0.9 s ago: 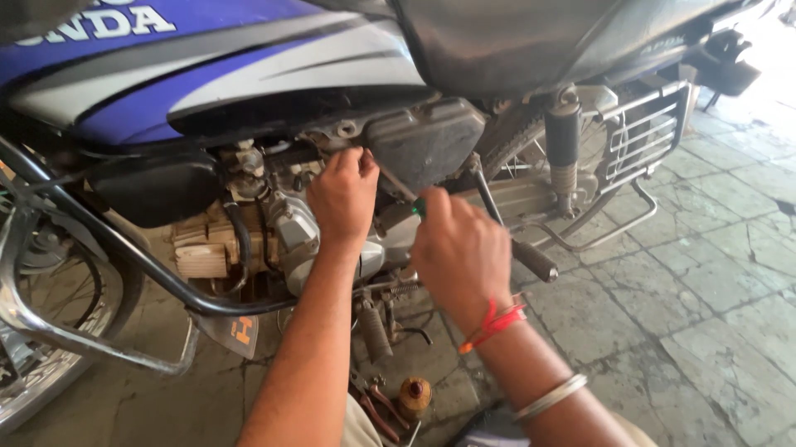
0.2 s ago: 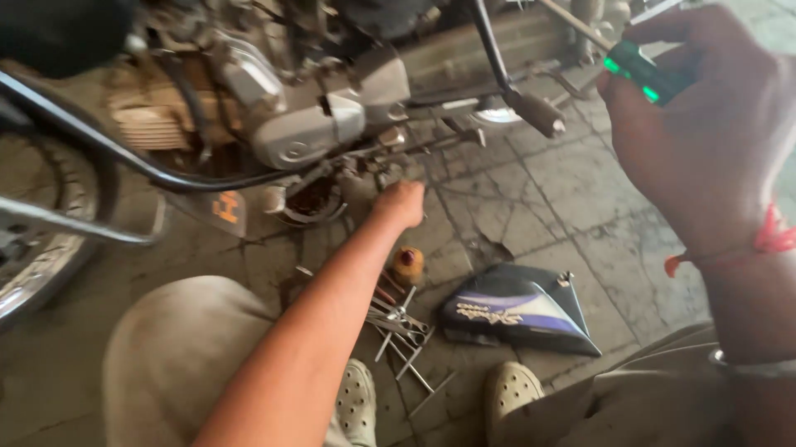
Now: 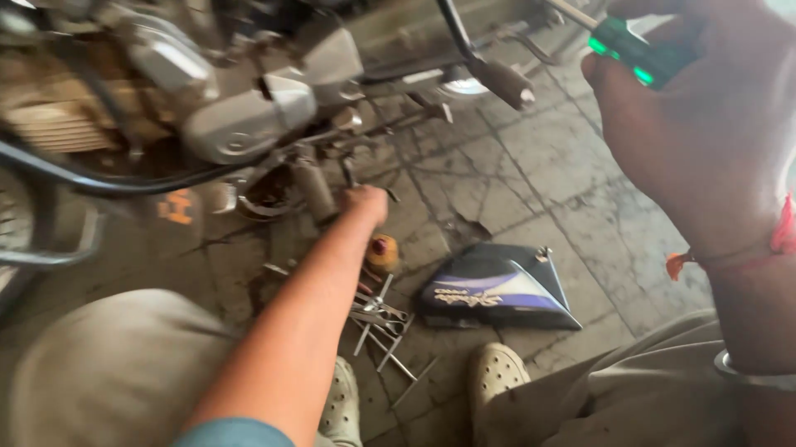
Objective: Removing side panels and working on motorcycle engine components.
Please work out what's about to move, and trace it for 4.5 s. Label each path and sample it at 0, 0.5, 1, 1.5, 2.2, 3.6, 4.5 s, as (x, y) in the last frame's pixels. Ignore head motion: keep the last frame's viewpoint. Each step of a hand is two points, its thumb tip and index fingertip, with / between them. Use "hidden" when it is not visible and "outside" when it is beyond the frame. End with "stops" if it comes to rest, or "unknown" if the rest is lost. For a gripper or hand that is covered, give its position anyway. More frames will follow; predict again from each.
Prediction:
green-handled screwdriver: (602, 30) (627, 33) outside outside outside (448, 38) (414, 265)
left hand: (374, 209)/(374, 201) (359, 226)/(354, 217) (336, 228)/(341, 235) outside (340, 24)/(342, 22) outside/(341, 5) outside/(239, 12)
right hand: (612, 72)/(629, 46) (607, 47)/(631, 83) (585, 14)/outside (625, 21)/outside outside (413, 34)/(414, 38) (413, 262)/(427, 253)

